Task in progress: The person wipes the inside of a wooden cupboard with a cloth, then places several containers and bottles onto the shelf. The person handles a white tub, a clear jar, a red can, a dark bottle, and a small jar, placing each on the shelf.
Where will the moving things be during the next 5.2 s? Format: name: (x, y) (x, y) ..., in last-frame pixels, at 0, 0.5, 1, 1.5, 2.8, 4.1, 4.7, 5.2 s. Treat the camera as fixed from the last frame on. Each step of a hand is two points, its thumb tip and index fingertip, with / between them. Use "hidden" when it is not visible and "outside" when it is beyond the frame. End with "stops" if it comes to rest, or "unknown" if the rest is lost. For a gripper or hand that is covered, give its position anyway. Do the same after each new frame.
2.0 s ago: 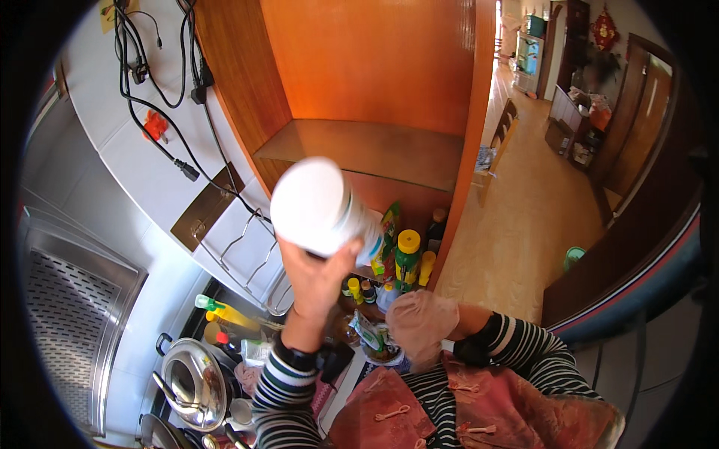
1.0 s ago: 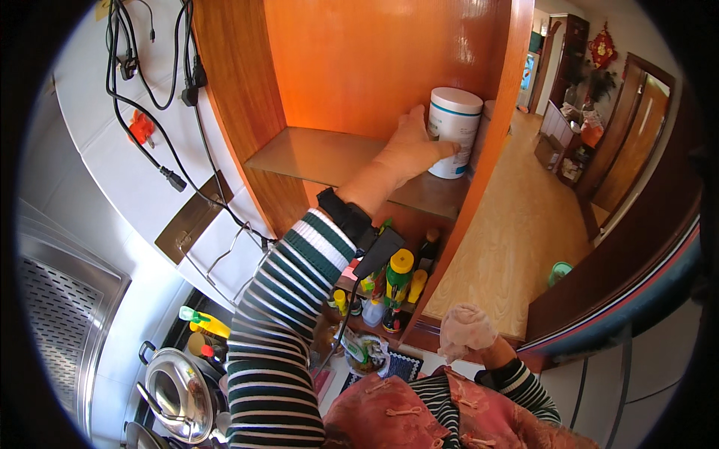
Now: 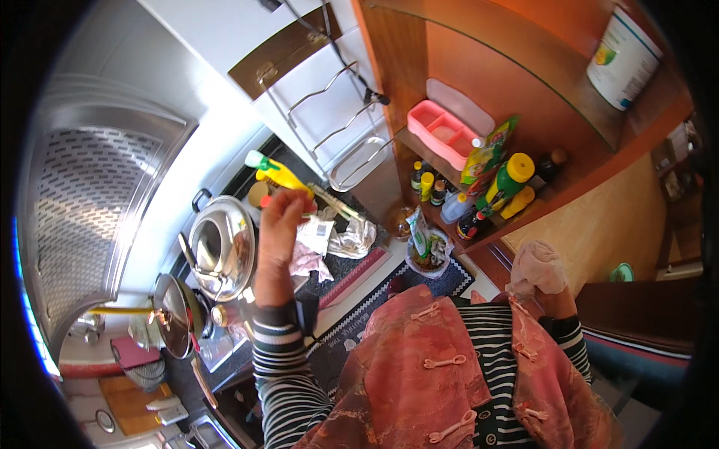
thin pale pink wiping cloth: (537, 271) (523, 259) (523, 260) (518, 263) (542, 292) (521, 273) (480, 257) (472, 262)
white plastic packet: (315, 235) (315, 235) (306, 228) (294, 227) hidden hidden hidden hidden
left hand: (304, 200)/(310, 194) (340, 240)/(302, 241) (310, 234)/(313, 234) (312, 238)/(306, 236) unknown
right hand: (521, 282)/(526, 270) (503, 282)/(511, 272) (499, 281)/(508, 276) (494, 276)/(497, 273) (526, 292)/(530, 280) (505, 286)/(504, 278) (465, 270)/(464, 262) (453, 274)/(454, 266)

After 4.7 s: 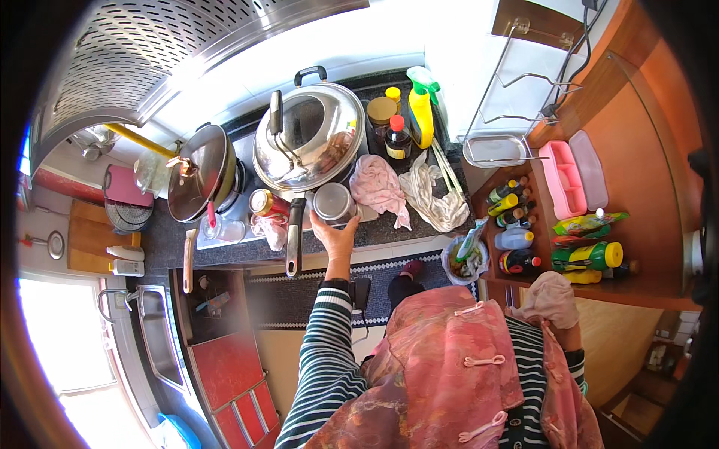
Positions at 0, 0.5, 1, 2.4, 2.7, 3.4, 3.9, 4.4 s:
thin pale pink wiping cloth: (549, 301) (547, 301) (536, 254) (554, 250) (562, 250) (568, 261) (566, 252) (535, 233)
clear jar with grey lid and purple label: (335, 204) (349, 211) (529, 235) (563, 206) (576, 205) (604, 232) (592, 227) (562, 210)
left hand: (355, 219)/(310, 209) (371, 224)/(335, 205) (498, 257)/(504, 203) (530, 245)/(538, 186) (538, 225)/(548, 188) (550, 195)/(561, 147) (538, 212)/(553, 170) (537, 185)/(529, 173)
right hand: (530, 303)/(535, 296) (526, 301)/(532, 295) (509, 246)/(536, 209) (535, 220)/(559, 198) (543, 222)/(554, 200) (520, 264)/(561, 203) (522, 238)/(558, 213) (520, 223)/(528, 196)

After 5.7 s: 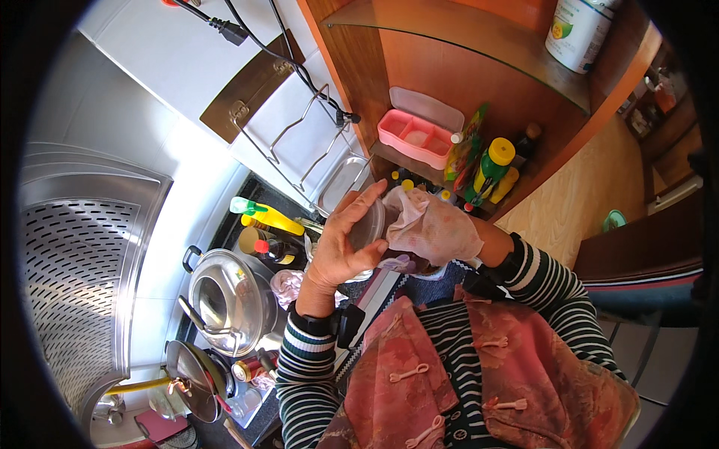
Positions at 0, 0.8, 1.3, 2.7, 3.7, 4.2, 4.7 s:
thin pale pink wiping cloth: (431, 227) (439, 211) (432, 218) (428, 224) (420, 195) (432, 199) (409, 221)
clear jar with grey lid and purple label: (384, 236) (380, 212) (381, 222) (396, 243) (376, 215) (379, 220) (370, 226)
left hand: (382, 252)/(381, 184) (344, 201)/(338, 177) (399, 260)/(364, 186) (407, 262)/(386, 189) (345, 205)/(355, 203) (333, 211)/(360, 199) (359, 204)/(360, 202)
right hand: (399, 246)/(391, 237) (400, 228)/(396, 194) (400, 221)/(401, 207) (413, 258)/(409, 225) (395, 190)/(385, 181) (394, 198)/(396, 193) (374, 236)/(369, 220)

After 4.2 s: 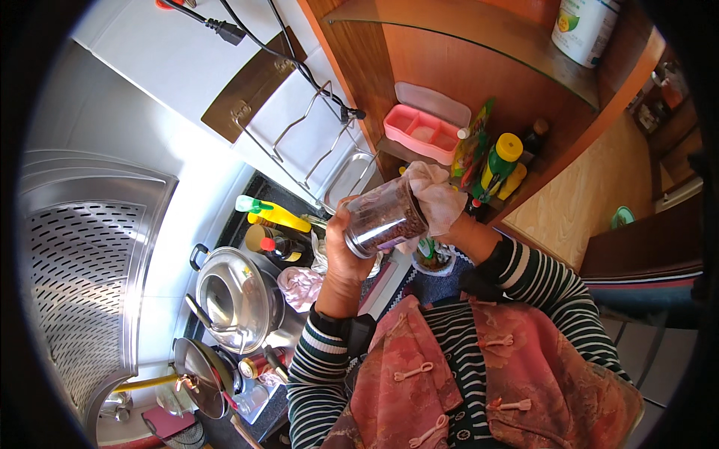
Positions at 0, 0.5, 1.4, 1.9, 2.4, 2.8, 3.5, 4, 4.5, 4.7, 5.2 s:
thin pale pink wiping cloth: (438, 196) (415, 219) (420, 229) (442, 230) (440, 213) (429, 212) (420, 212) (429, 216) (422, 213) (436, 205) (434, 214)
clear jar with grey lid and purple label: (384, 218) (376, 224) (382, 230) (392, 240) (385, 196) (377, 195) (359, 184) (359, 198) (358, 188) (362, 202) (381, 204)
left hand: (338, 209)/(365, 196) (364, 202)/(365, 199) (383, 203)/(383, 201) (380, 212)/(390, 199) (358, 202)/(371, 172) (392, 216)/(363, 174) (378, 196)/(345, 170) (355, 212)/(354, 170) (369, 212)/(354, 170) (371, 220)/(369, 183) (404, 247)/(378, 187)
right hand: (400, 195)/(401, 190) (379, 234)/(374, 219) (394, 233)/(386, 220) (438, 247)/(421, 233) (417, 235)/(415, 213) (402, 225)/(403, 212) (392, 226)/(387, 205) (403, 233)/(402, 211) (389, 232)/(386, 216) (402, 222)/(403, 201) (411, 235)/(398, 213)

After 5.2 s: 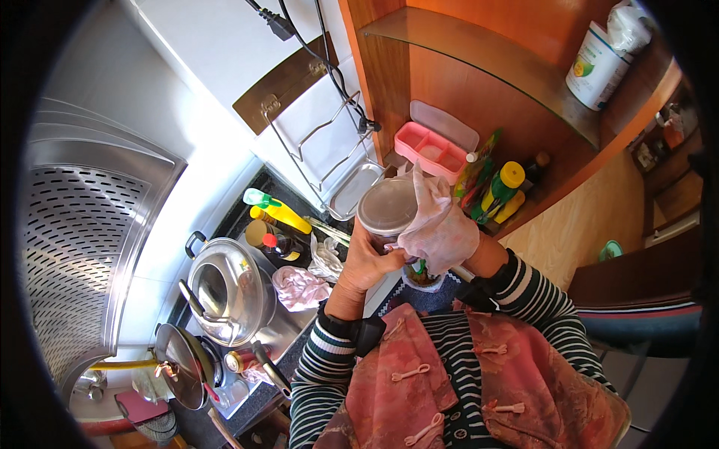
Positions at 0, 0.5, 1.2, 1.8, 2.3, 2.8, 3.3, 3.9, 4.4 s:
thin pale pink wiping cloth: (439, 228) (458, 222) (448, 214) (438, 220) (435, 221) (447, 215) (439, 222) (442, 217) (437, 223)
clear jar with grey lid and purple label: (391, 213) (411, 221) (394, 224) (392, 201) (387, 195) (394, 204) (397, 214) (397, 220) (392, 212)
left hand: (409, 256)/(389, 197) (405, 240)/(397, 192) (366, 232)/(394, 196) (384, 207)/(386, 181) (363, 195)/(380, 178) (363, 204)/(387, 179) (391, 231)/(402, 192) (375, 233)/(394, 194) (393, 234)/(398, 196)
right hand: (416, 246)/(407, 223) (423, 238)/(425, 220) (409, 220)/(409, 202) (404, 223)/(397, 208) (406, 238)/(412, 227) (418, 209)/(420, 205) (412, 238)/(409, 226) (419, 244)/(417, 208) (409, 230)/(411, 216)

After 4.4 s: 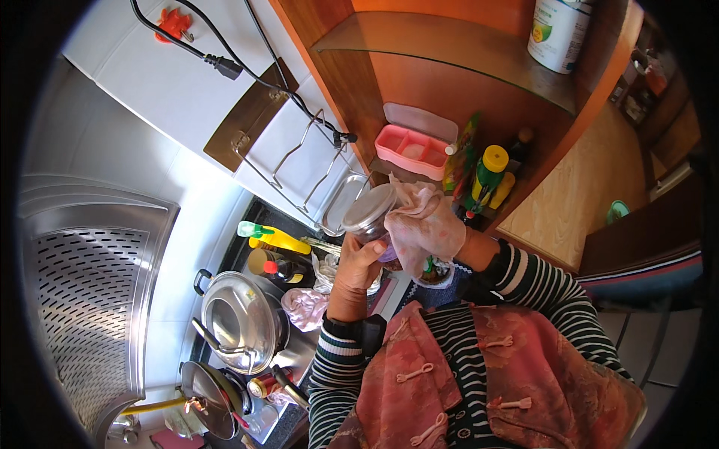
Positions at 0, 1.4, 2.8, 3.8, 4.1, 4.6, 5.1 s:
thin pale pink wiping cloth: (425, 224) (530, 257) (522, 254) (455, 257) (446, 259) (444, 266) (428, 266)
clear jar with grey lid and purple label: (375, 222) (550, 50) (563, 59) hidden hidden hidden hidden
red can: (263, 386) (263, 386) (263, 386) (263, 386) (263, 386) (260, 386) (250, 420)
left hand: (379, 245)/(382, 204) (564, 80)/(525, 26) (465, 144)/(463, 127) (338, 370)/(336, 369) (309, 398)/(300, 402) (277, 374)/(255, 377) (269, 402)/(243, 410)
right hand: (398, 236)/(396, 223) (510, 281)/(516, 267) (502, 278)/(509, 269) (450, 272)/(453, 258) (439, 271)/(445, 262) (430, 269)/(442, 263) (429, 291)/(427, 273)

